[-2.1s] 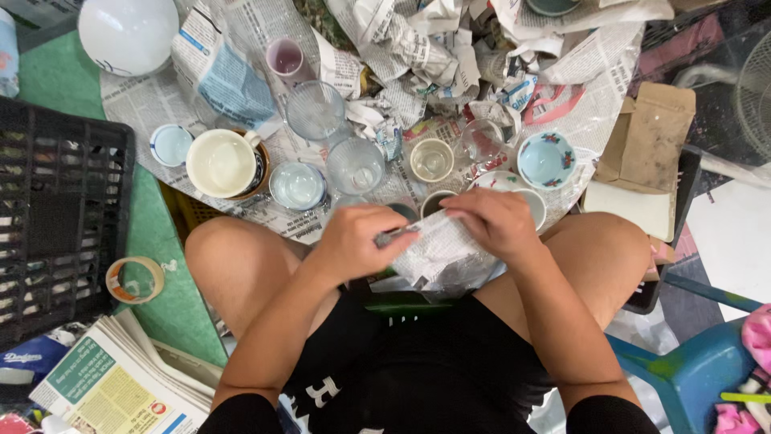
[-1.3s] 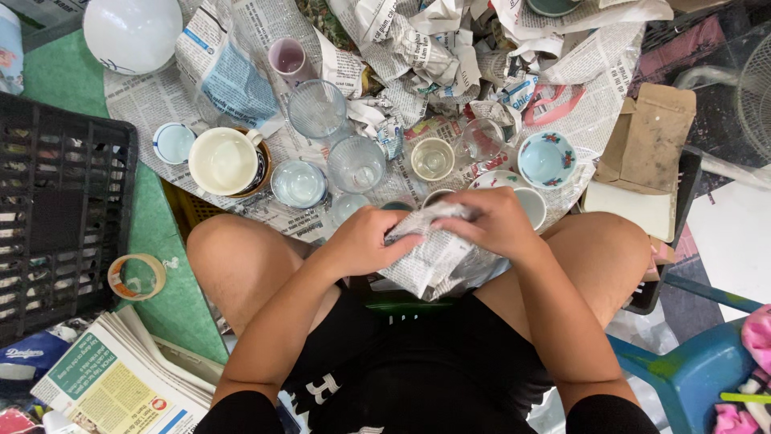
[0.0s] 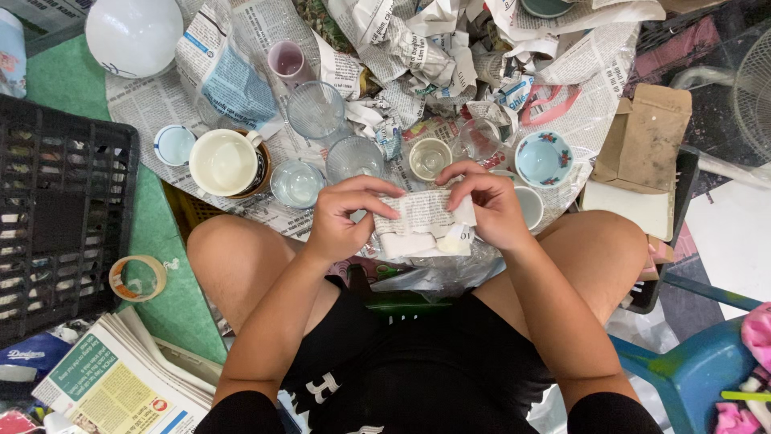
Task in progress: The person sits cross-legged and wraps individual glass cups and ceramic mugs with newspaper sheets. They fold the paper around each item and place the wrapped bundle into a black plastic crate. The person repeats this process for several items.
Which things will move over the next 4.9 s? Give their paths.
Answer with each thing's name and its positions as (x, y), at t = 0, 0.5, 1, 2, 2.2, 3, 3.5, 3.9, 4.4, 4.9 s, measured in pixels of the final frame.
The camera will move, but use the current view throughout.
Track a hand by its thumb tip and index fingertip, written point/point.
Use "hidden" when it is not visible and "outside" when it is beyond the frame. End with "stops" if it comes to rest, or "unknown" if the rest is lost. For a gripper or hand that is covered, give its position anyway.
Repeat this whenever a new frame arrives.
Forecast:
left hand: (371, 212)/(393, 214) (377, 240)/(400, 225) (403, 214)/(405, 201) (410, 211)/(397, 213) (396, 219)/(411, 207) (398, 206)/(404, 189) (402, 204)/(403, 195) (404, 209)/(403, 198) (405, 213)/(405, 200) (396, 206)/(401, 197)
right hand: (447, 205)/(450, 207) (439, 206)/(441, 187) (434, 204)/(429, 193) (432, 210)/(425, 188) (445, 213)/(435, 197) (440, 212)/(440, 182) (431, 211)/(425, 195) (429, 213)/(424, 208) (431, 202)/(424, 198) (431, 204)/(423, 198)

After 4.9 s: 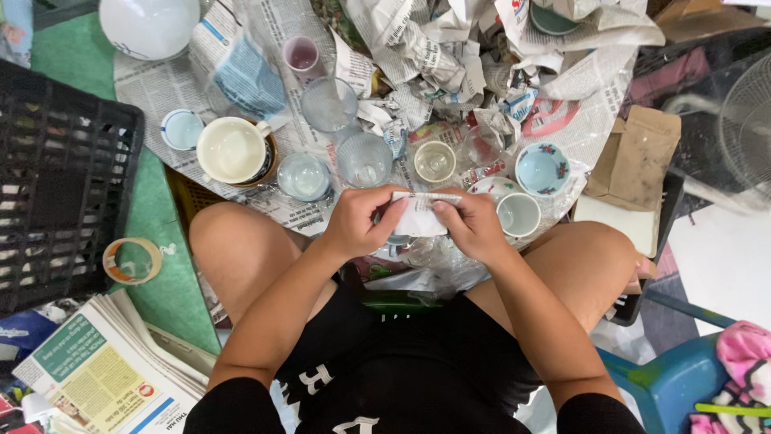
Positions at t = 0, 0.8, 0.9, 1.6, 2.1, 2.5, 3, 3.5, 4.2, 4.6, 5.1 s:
small white newspaper piece: (420, 213) outside outside outside hidden hidden hidden hidden hidden hidden hidden
newspaper sheet with blue panel: (240, 68) (240, 68) (240, 68) (240, 68) (240, 68) (259, 71) (272, 70) stops
left hand: (405, 203)/(411, 195) outside outside outside (188, 143)/(160, 116) (281, 88)/(228, 57) (291, 108)/(244, 64) (289, 115)/(245, 72) (290, 115)/(236, 70) (290, 114)/(237, 69) (297, 111)/(240, 75)
right hand: (437, 204)/(430, 198) (328, 366)/(303, 320) (319, 384)/(287, 340) (298, 401)/(266, 359) (313, 372)/(290, 327) (346, 323)/(335, 276) (359, 305)/(350, 260) (356, 308)/(348, 266) (353, 307)/(342, 268) (351, 309)/(344, 266) (352, 303)/(345, 262)

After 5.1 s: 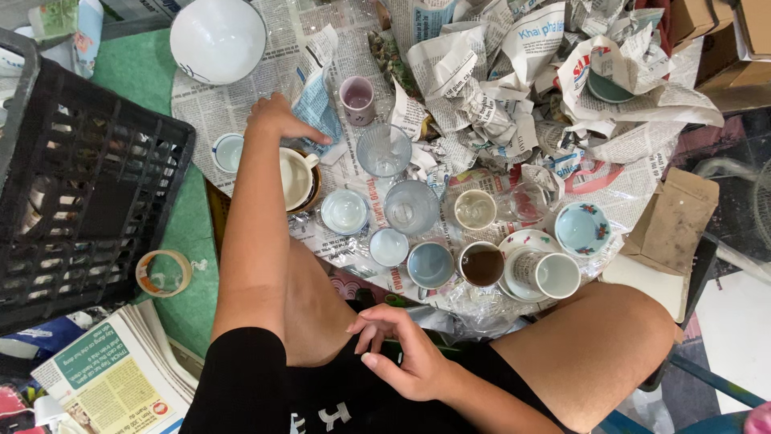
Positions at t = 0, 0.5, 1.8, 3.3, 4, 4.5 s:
newspaper sheet with blue panel: (313, 99) (317, 101) (328, 58) (458, 200) (457, 241) (424, 229)
left hand: (330, 145)/(278, 102) (334, 146)/(282, 89) (328, 105)/(300, 84) (443, 235)/(458, 217) (427, 237)/(427, 237) (394, 198)/(394, 199)
right hand: (368, 358)/(367, 315) (368, 358)/(367, 315) (367, 358)/(365, 316) (521, 293)/(562, 240) (505, 250)/(510, 235) (484, 274)/(478, 252)

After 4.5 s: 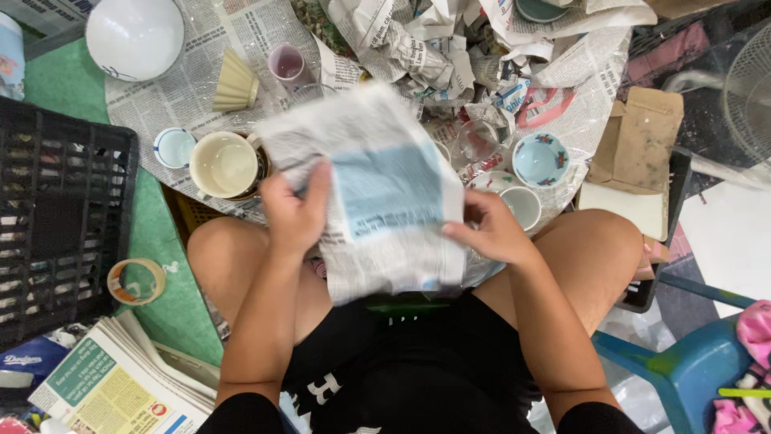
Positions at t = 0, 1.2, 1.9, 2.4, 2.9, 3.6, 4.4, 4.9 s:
newspaper sheet with blue panel: (373, 193) (424, 192) (414, 234) (416, 230) (424, 258) (417, 237) (424, 190) (423, 223)
left hand: (330, 166)/(332, 168) (376, 200)/(375, 186) (350, 199)/(364, 198) (331, 195)/(358, 185) (414, 236)/(404, 224) (390, 218)/(381, 217) (380, 195)/(376, 196) (358, 205)/(373, 208)
right hand: (448, 226)/(440, 205) (480, 177)/(481, 169) (481, 183)/(477, 182) (473, 202)/(490, 172) (452, 230)/(453, 206) (465, 195)/(470, 180) (455, 196)/(454, 181) (467, 197)/(466, 202)

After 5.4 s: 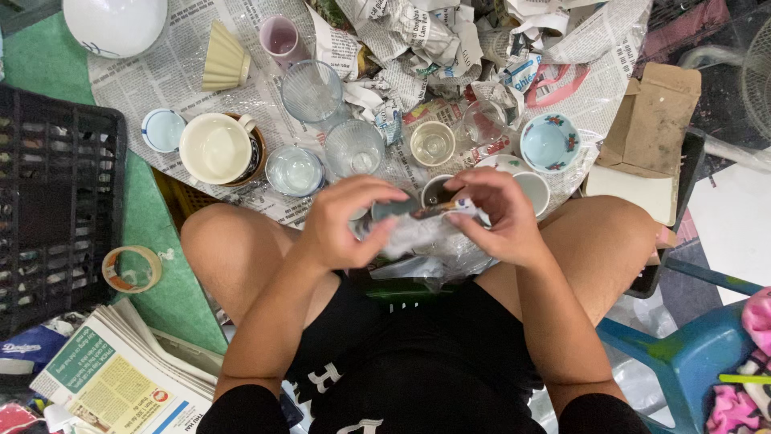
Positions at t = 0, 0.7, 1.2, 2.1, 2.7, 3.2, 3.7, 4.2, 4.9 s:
newspaper sheet with blue panel: (424, 227) (432, 240) (432, 189) (426, 209) (424, 222) (431, 217) (426, 213) stops
left hand: (391, 223)/(397, 202) (411, 229)/(413, 216) (402, 198)/(399, 189) (386, 203)/(409, 198) (409, 215)/(408, 204) (420, 213)/(420, 201) (405, 206)/(406, 203) (402, 208)/(422, 188) (411, 204)/(416, 183)
right hand: (454, 217)/(467, 177) (467, 192)/(456, 189) (446, 201)/(446, 176) (448, 194)/(445, 184) (444, 198)/(437, 192) (444, 209)/(451, 172) (444, 221)/(436, 209) (437, 209)/(427, 196) (434, 208)/(438, 193)

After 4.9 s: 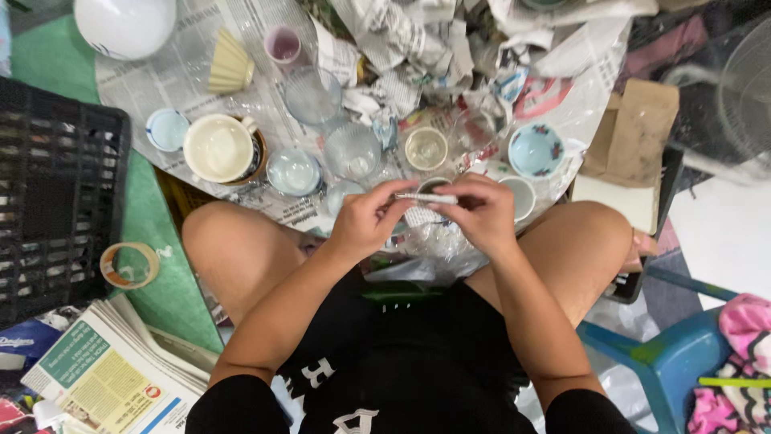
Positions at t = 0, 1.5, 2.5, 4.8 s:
newspaper sheet with blue panel: (424, 205) outside hidden hidden
left hand: (413, 200)/(418, 179) outside (289, 311)/(303, 299) unknown
right hand: (434, 206)/(438, 191) (297, 374)/(274, 347) (351, 312)/(347, 299) (380, 263)/(383, 230)

